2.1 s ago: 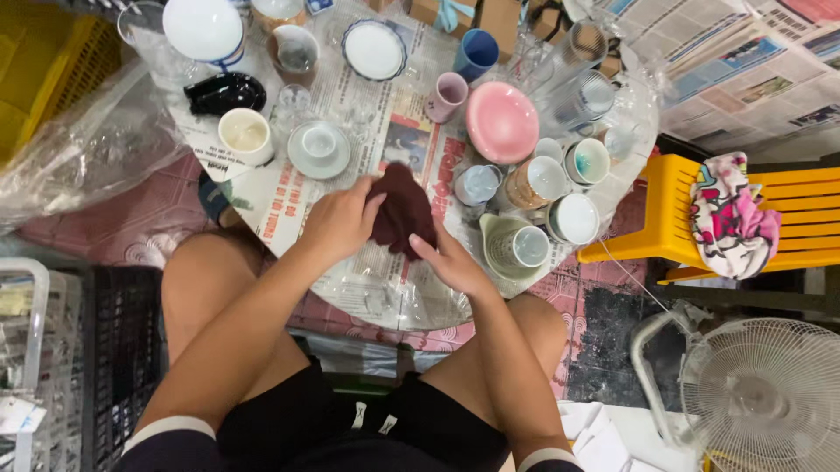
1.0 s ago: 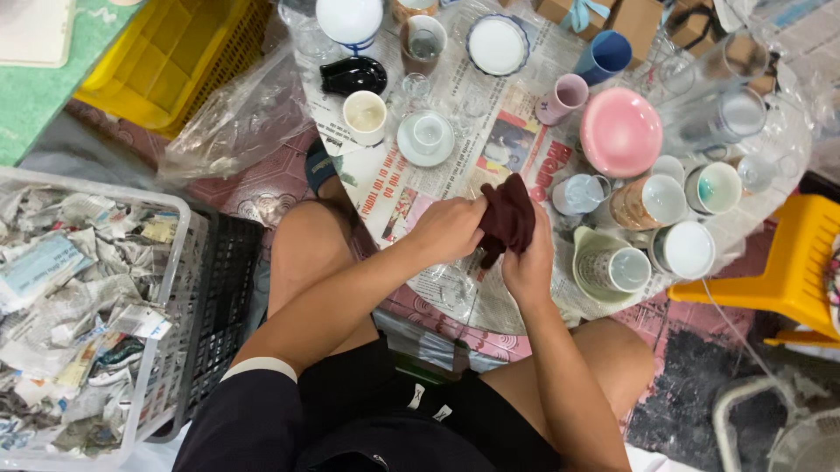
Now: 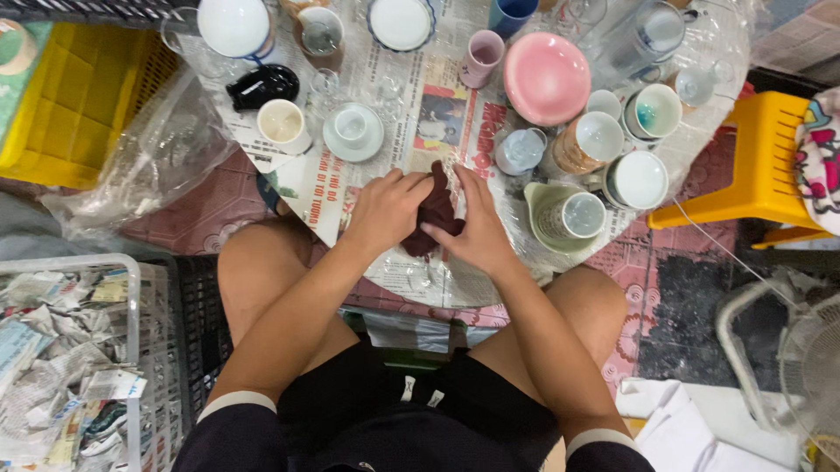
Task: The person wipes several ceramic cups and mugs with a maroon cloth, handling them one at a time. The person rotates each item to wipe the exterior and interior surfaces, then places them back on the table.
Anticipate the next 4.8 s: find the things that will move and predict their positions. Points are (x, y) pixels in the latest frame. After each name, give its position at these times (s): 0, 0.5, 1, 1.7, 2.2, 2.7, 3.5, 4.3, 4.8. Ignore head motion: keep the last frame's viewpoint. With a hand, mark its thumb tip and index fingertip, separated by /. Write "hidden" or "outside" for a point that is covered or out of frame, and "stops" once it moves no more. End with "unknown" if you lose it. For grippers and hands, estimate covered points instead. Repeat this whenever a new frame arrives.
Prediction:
maroon cloth: (434, 212) (431, 232) (435, 203) (439, 197) (436, 212) (440, 207) (434, 222) (445, 197) (432, 196)
left hand: (412, 200)/(427, 183) (419, 205)/(436, 185) (423, 209)/(408, 184) (424, 202)/(415, 180) (432, 202)/(427, 151) (422, 202)/(420, 181) (429, 195)/(445, 179) (425, 187)/(442, 166) (420, 191)/(418, 169)
right hand: (428, 227)/(456, 166) (436, 215)/(448, 207) (450, 210)/(459, 180) (453, 205)/(459, 172) (451, 207)/(457, 197) (455, 209)/(455, 171) (439, 207)/(442, 198) (443, 202)/(446, 180) (444, 198)/(445, 191)

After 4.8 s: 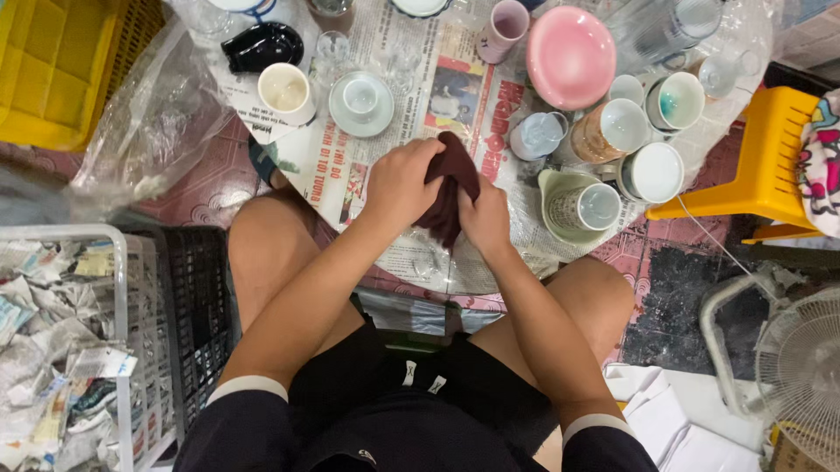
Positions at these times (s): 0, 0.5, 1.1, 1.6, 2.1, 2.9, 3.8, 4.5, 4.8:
maroon cloth: (450, 184) (458, 174) (447, 184) (444, 192) (441, 206) (458, 197) (472, 248) (496, 243) (501, 239)
blue and white patterned cup: hidden hidden hidden hidden hidden (433, 206) (447, 152) (482, 90) (491, 81)
left hand: (440, 178)/(440, 155) (434, 169)/(435, 152) (438, 174)/(423, 153) (431, 197)/(420, 186) (444, 196)/(419, 189) (439, 163)/(448, 159) (459, 179)/(454, 131) (498, 117)/(467, 72) (503, 107)/(480, 59)
right hand: (461, 186)/(462, 179) (460, 183)/(465, 156) (456, 189)/(457, 177) (463, 199)/(469, 167) (452, 199)/(456, 184) (434, 210)/(439, 176) (448, 255)/(443, 219) (469, 258)/(465, 252) (476, 261)/(470, 254)

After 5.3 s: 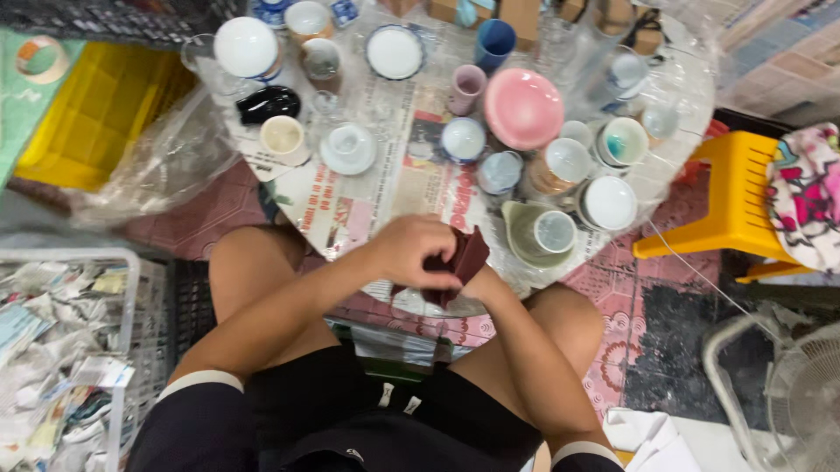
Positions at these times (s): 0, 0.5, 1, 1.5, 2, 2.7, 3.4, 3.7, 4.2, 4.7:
maroon cloth: (458, 262) (410, 234) (427, 246) (448, 240) (446, 215) (464, 209) (411, 222) (418, 234) (412, 273) (419, 251)
small white cup: (345, 143) (345, 143) (345, 143) (381, 164) (393, 213) (406, 219) (394, 214) (399, 232) (404, 228) (385, 205)
left hand: (450, 275)/(440, 253) (388, 223)/(381, 215) (358, 164)/(330, 120) (397, 184)/(373, 148) (402, 215)/(411, 207) (411, 224)/(414, 212) (386, 189)/(401, 201) (395, 205)/(413, 218) (390, 210)/(398, 211) (366, 180)/(388, 191)
right hand: (427, 273)/(420, 259) (434, 236)/(437, 221) (444, 233)/(435, 234) (469, 232)/(460, 220) (455, 242)/(451, 211) (480, 214)/(481, 182) (410, 246)/(409, 219) (400, 258)/(399, 232) (414, 240)/(409, 252) (434, 240)/(424, 217)

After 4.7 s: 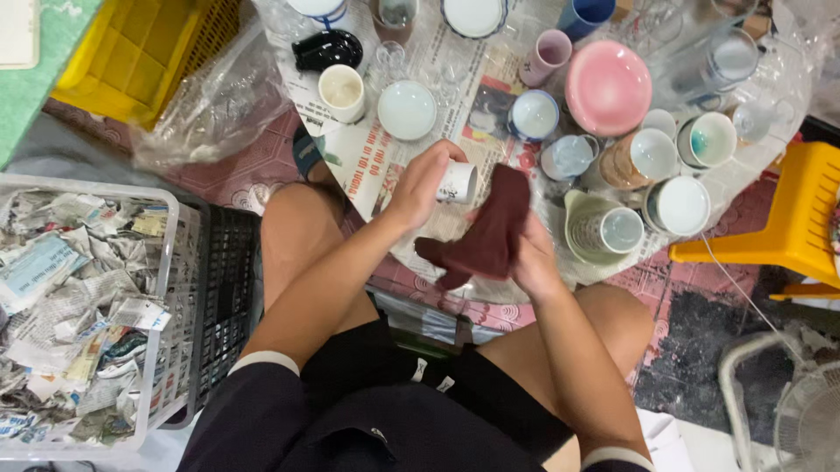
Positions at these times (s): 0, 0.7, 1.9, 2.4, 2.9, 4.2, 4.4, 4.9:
maroon cloth: (486, 236) (485, 216) (504, 208) (460, 201) (504, 199) (485, 242) (488, 250) (472, 187)
small white cup: (455, 182) (469, 205) hidden hidden hidden hidden hidden hidden
left hand: (444, 154)/(461, 168) (451, 173)/(476, 197) (486, 223)/(502, 203) (494, 198)/(497, 181) (437, 179)/(442, 169) (471, 222)/(470, 241) (475, 234)/(477, 251) (457, 191)/(467, 206)
right hand: (506, 228)/(493, 200) (470, 233)/(493, 212) (507, 282)/(489, 238) (486, 233)/(512, 182) (523, 216)/(550, 181) (523, 208)/(501, 213) (533, 206)/(508, 198) outside

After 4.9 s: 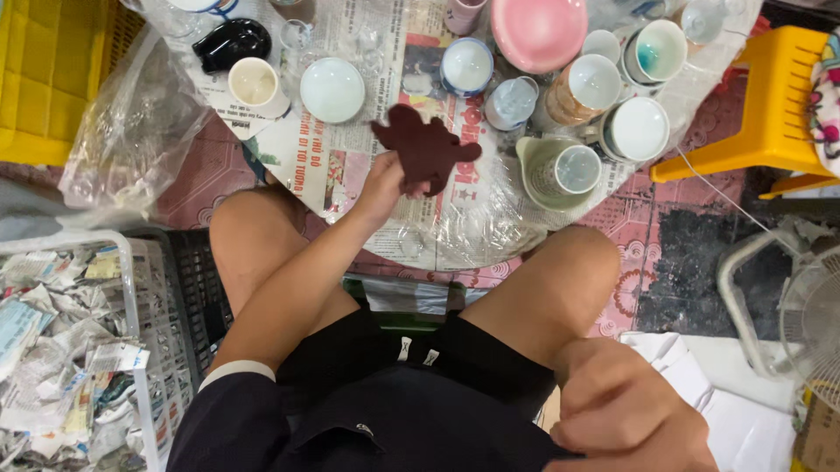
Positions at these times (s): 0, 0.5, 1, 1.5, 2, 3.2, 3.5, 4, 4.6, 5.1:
maroon cloth: (424, 147) (431, 157) (425, 147) (433, 167) (444, 186) (431, 166) (457, 186) (463, 217) (466, 189) (448, 165)
left hand: (409, 156)/(424, 168) (412, 157)/(424, 174) (415, 157)/(425, 166) (423, 178)/(407, 182) (431, 183)/(421, 180) (390, 144)/(396, 162) (421, 183)/(422, 169) (453, 238)/(444, 223) (440, 210)/(435, 188) (436, 220)/(450, 192)
right hand: (642, 457)/(625, 454) outside (570, 354)/(559, 308) (439, 202)/(462, 147) (484, 167)/(456, 152) (460, 174)/(467, 142) (480, 184)/(474, 151) (456, 194)/(452, 186) (475, 182)/(473, 161) (437, 213)/(458, 171)

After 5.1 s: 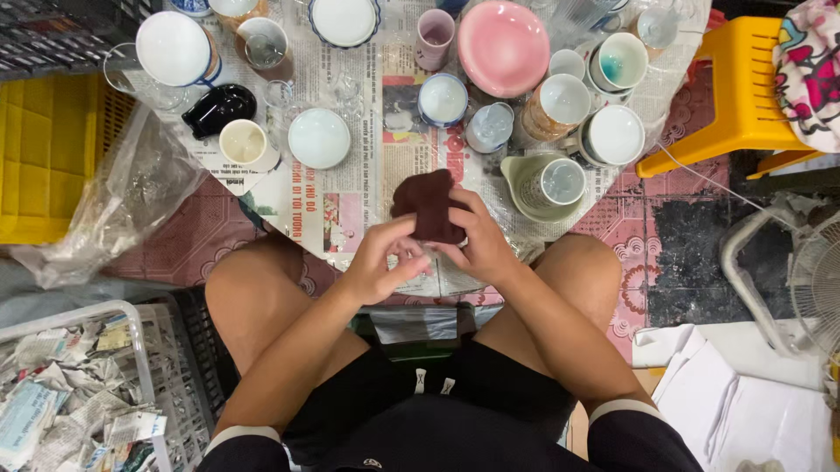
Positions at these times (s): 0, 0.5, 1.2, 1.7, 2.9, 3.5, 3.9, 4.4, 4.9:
maroon cloth: (429, 206) (439, 245) (433, 213) (433, 206) (433, 197) (433, 217) (444, 232) (431, 236) (429, 225)
left hand: (423, 259)/(434, 231) (439, 270)/(423, 260) (442, 254)/(430, 241) (432, 235)/(428, 236) (417, 209)/(429, 204) (417, 221)/(427, 225) (431, 229)/(411, 245) (420, 225)/(422, 202) (418, 214)/(410, 202)
right hand: (427, 250)/(439, 210) (441, 235)/(437, 223) (444, 246)/(451, 204) (430, 242)/(449, 191) (436, 227)/(435, 198) (427, 244)/(436, 187) (468, 224)/(446, 200) (461, 227)/(446, 196) (420, 246)/(431, 196)

